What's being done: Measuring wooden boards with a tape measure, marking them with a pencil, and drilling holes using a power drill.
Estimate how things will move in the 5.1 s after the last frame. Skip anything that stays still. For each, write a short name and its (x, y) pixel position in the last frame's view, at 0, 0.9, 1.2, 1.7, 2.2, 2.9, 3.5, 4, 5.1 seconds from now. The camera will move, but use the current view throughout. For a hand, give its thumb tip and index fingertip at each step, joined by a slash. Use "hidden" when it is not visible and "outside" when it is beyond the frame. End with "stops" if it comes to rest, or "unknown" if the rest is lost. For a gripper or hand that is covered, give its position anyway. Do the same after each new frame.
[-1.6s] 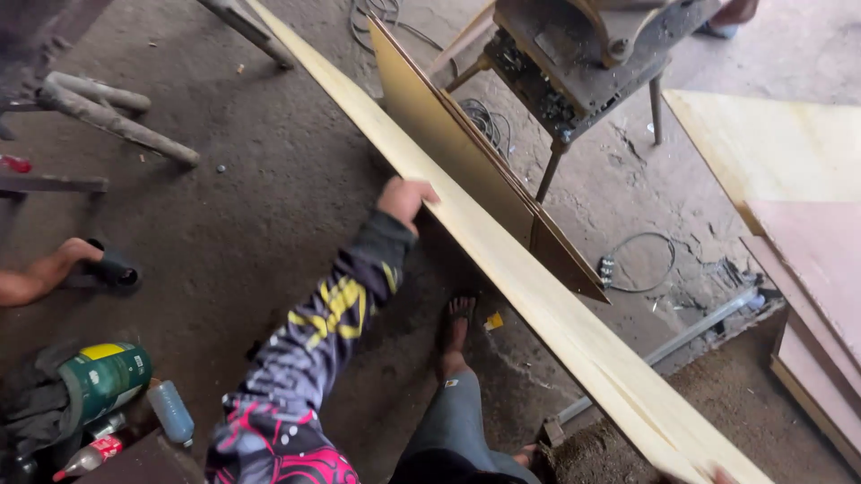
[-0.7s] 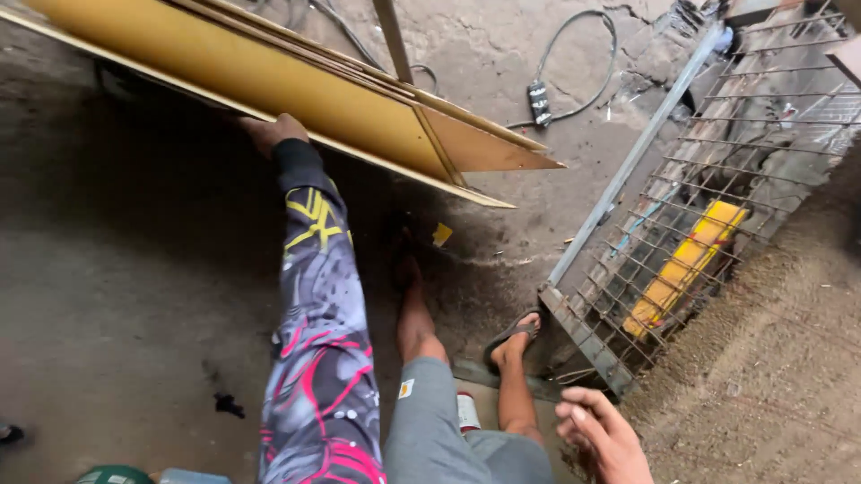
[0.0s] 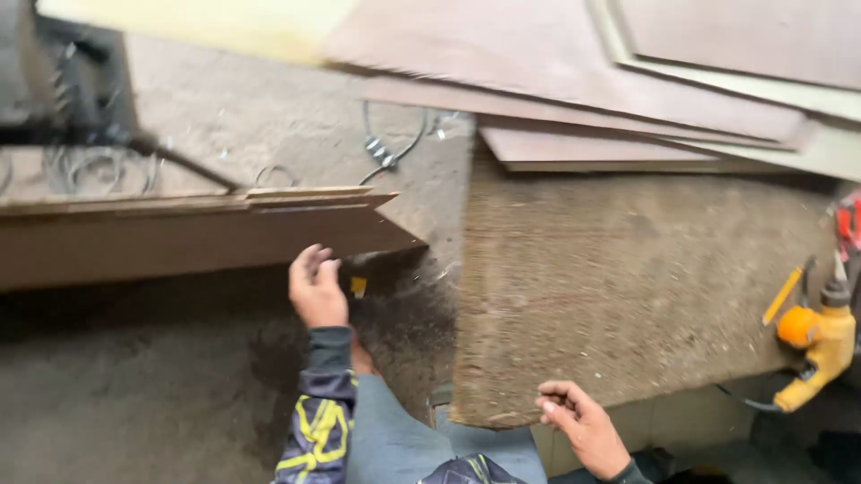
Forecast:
pinkish plywood board marked Bottom: (753, 34) (753, 34) outside outside (794, 185) (477, 293) (489, 261) (552, 302) (552, 302)
orange tape measure: (798, 327) (798, 327) (798, 327) (798, 327) (798, 327) (798, 327) (798, 327) (797, 331) (745, 366)
yellow pencil: (783, 294) (783, 294) (783, 294) (783, 294) (783, 294) (783, 294) (783, 294) (847, 320) (801, 378)
left hand: (331, 261)/(318, 249) (677, 50)/outside (657, 101)/(634, 63) (649, 104)/(607, 76) (673, 218)/(597, 168) (408, 391)/(391, 385) (478, 389)/(464, 412) (730, 346)/(730, 340) (801, 369)/(762, 321)
right hand: (550, 403)/(541, 391) (828, 176)/(828, 171) outside outside outside (691, 313)/(701, 297) (777, 305)/(780, 297) (817, 339)/(823, 315) (768, 376)/(763, 367)

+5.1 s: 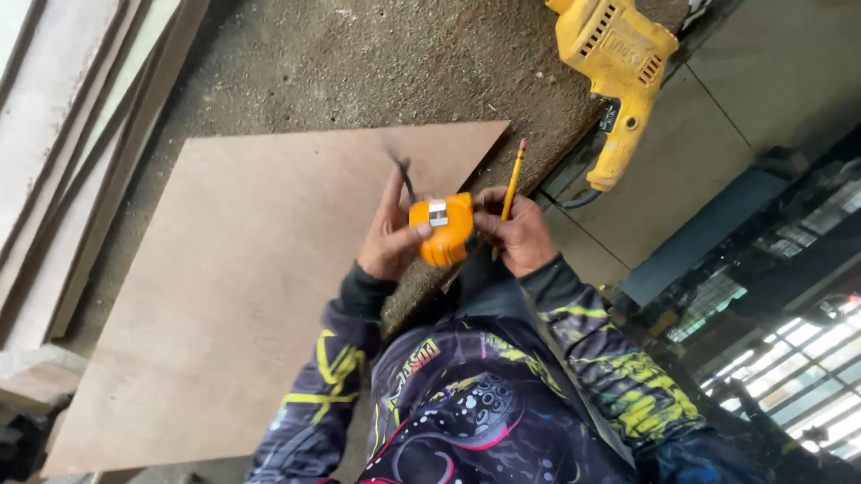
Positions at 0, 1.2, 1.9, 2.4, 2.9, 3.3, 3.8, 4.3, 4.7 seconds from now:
pinkish plywood board marked Bottom: (235, 296) (235, 296) (235, 296) (235, 296) (235, 296) (235, 296) (235, 296) (283, 275) (271, 269)
orange tape measure: (441, 227) (312, 189) (319, 195) (322, 199) (320, 199) (321, 198) (230, 265) (229, 233) (192, 201)
yellow pencil: (513, 186) (553, 106) (576, 97) (494, 112) (504, 106) (507, 103) (436, 113) (399, 166) (368, 156)
left hand: (431, 228)/(410, 164) (359, 119)/(318, 148) (367, 131)/(322, 148) (368, 136)/(326, 152) (368, 136)/(326, 152) (370, 136)/(325, 153) (252, 214)/(264, 215) (236, 177)/(228, 184) (241, 145)/(211, 163)
right hand: (464, 223)/(474, 201) (522, 122)/(523, 118) (546, 95)/(522, 106) (441, 108)/(448, 108) (445, 109)/(456, 114) (446, 109)/(456, 113) (416, 120)/(409, 117) (394, 181)/(403, 147) (370, 158)/(364, 136)

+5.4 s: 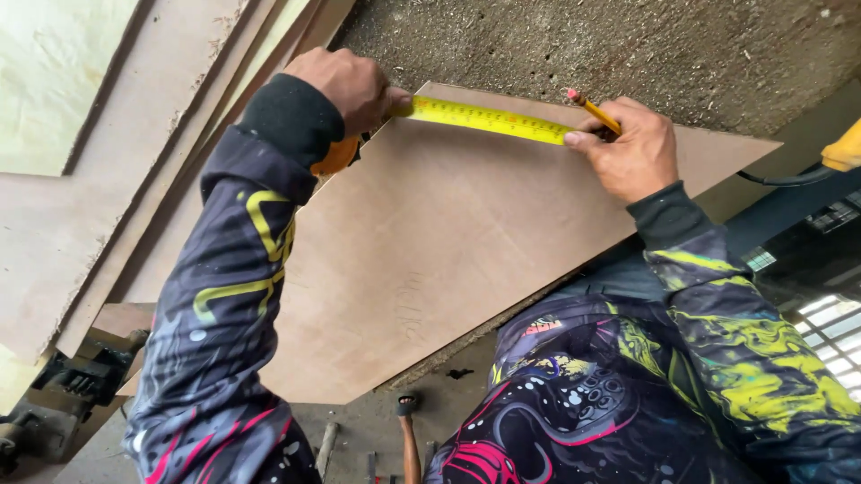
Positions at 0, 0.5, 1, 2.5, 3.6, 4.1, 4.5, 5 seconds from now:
orange tape measure: (335, 153) (368, 147) (369, 141) (357, 148) (505, 313) (520, 294) stops
yellow pencil: (596, 113) (614, 123) (609, 103) (607, 117) outside (575, 8) outside (545, 5)
left hand: (415, 98)/(373, 113) (428, 83)/(371, 98) (426, 78)/(371, 91) (425, 83)/(365, 90) (485, 241)/(489, 254) (483, 230)/(491, 247) stops
right hand: (570, 137)/(583, 138) (581, 122)/(593, 122) (579, 113)/(588, 114) (539, 104)/(546, 109) (596, 28)/(608, 22) (520, 79)/(516, 67) (521, 70)/(518, 56) (520, 92)/(523, 83)

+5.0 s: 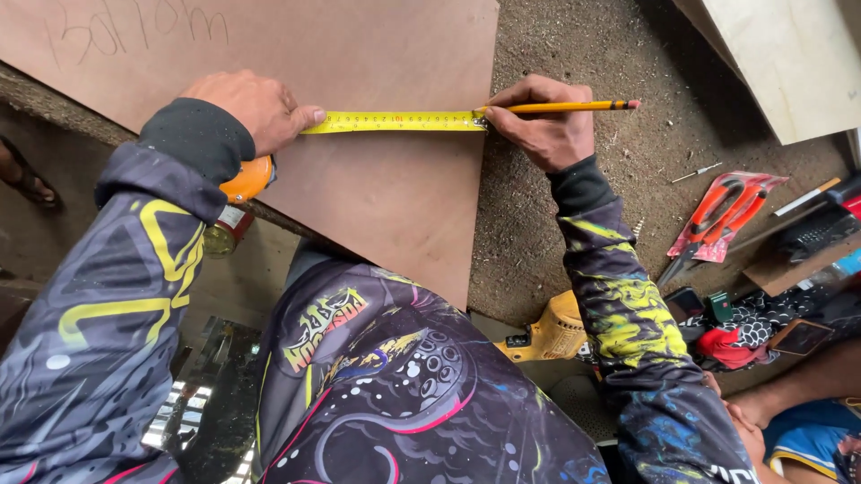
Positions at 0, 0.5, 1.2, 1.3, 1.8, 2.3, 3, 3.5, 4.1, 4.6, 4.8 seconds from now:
pinkish plywood board marked Bottom: (289, 60) (289, 60) (269, 63) (265, 56) (208, 64) stops
orange tape measure: (248, 177) (255, 182) (306, 244) (305, 230) (317, 302) (295, 281) (295, 281) (296, 282) (313, 214) (291, 113) (291, 113)
yellow pencil: (562, 106) (560, 117) (523, 177) (520, 154) (522, 197) (530, 195) (526, 231) (527, 236) (533, 170) (525, 178) (525, 178)
yellow power drill: (558, 329) (558, 329) (558, 329) (558, 329) (558, 329) (558, 329) (558, 329) (558, 329) (558, 329) (580, 337) (589, 338)
left hand: (321, 111)/(287, 132) (327, 110)/(294, 132) (297, 191)/(297, 222) (286, 168)/(290, 202) (372, 248)/(341, 274) (350, 227)/(313, 263) (351, 229)/(319, 268) (354, 231)/(323, 269) (296, 145)/(315, 125) (438, 225)/(443, 165) (446, 227)/(443, 152)
right hand: (488, 107)/(495, 108) (487, 109)/(491, 105) (499, 192)/(496, 171) (498, 167)/(496, 144) (495, 219)/(496, 205) (503, 213)/(488, 218) (471, 227)/(475, 223) (468, 230)/(473, 227) (525, 205)/(541, 201) (552, 338)/(571, 332) (564, 358)/(566, 333)

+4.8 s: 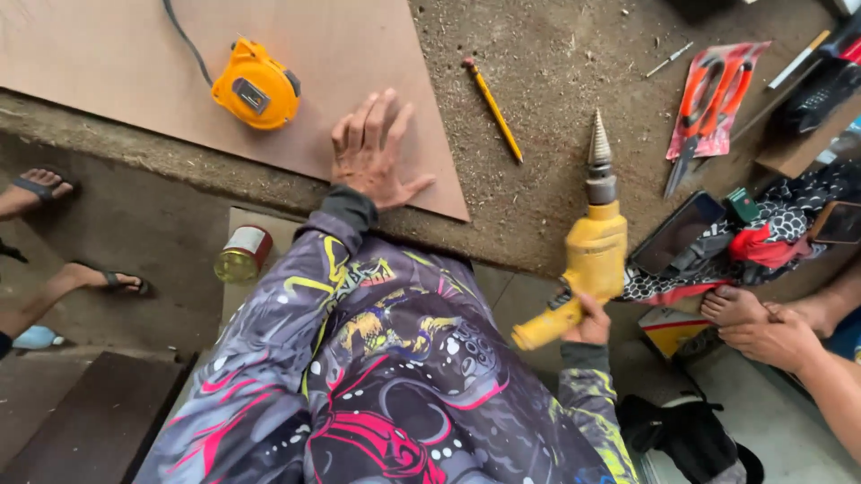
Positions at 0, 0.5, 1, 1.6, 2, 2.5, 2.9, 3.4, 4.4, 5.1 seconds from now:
yellow power drill: (595, 258) (601, 317) (530, 309) (510, 312) (498, 300) (492, 289) (498, 295) (499, 284) (536, 155) (483, 45)
left hand: (433, 185)/(409, 108) (444, 187)/(417, 98) (445, 180)/(417, 97) (441, 180)/(417, 98) (414, 172)/(417, 100) (411, 165)/(414, 96) (398, 141)/(407, 91) (397, 137)/(408, 91) unknown
right hand: (584, 296)/(582, 274) (592, 397)/(622, 346) (551, 396)/(580, 312) (544, 417)/(555, 304) (534, 401)/(534, 283) (542, 380)/(523, 261) (551, 394)/(526, 269) (536, 366)/(521, 255) (552, 283)/(601, 135) (500, 127)/outside

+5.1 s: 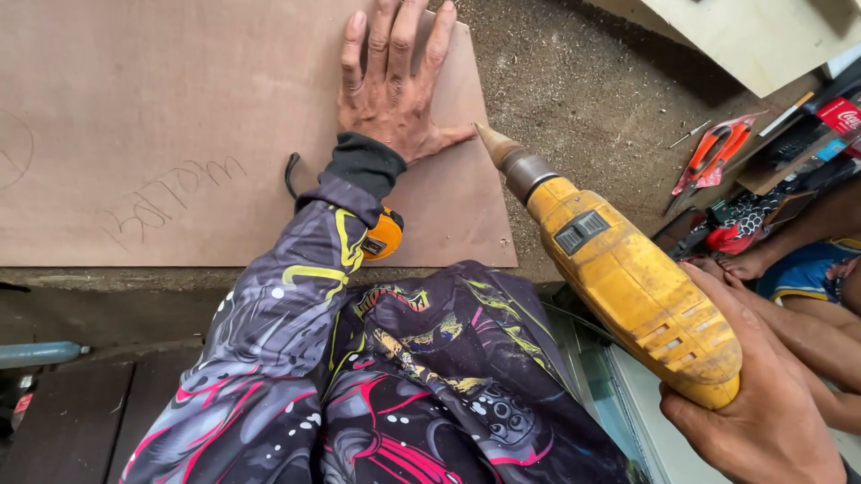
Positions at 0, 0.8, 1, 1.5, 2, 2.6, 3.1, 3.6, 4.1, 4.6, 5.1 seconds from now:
orange tape measure: (381, 235) (381, 235) (381, 235) (381, 235) (381, 235) (381, 235) (381, 235) (381, 235) (387, 218) (606, 191) (636, 105)
yellow power drill: (630, 285) (610, 287) (600, 289) (587, 284) (591, 280) (579, 269) (564, 270) (592, 254) (604, 247) (601, 233) (615, 244)
left hand: (468, 120)/(448, 9) (463, 117)/(449, 8) (454, 122)/(450, 10) (430, 112)/(443, 9) (431, 104)/(441, 5) (439, 96)/outside (441, 102)/(446, 9) (433, 94)/outside (389, 232)/(406, 184) (571, 212)/(639, 185) (614, 109)/(672, 44)
right hand: (675, 398)/(692, 268) (659, 384)/(664, 264) (642, 382)/(660, 270) (644, 365)/(636, 255) (659, 387)/(647, 251) (629, 346)/(632, 243) (658, 379)/(617, 236) unknown

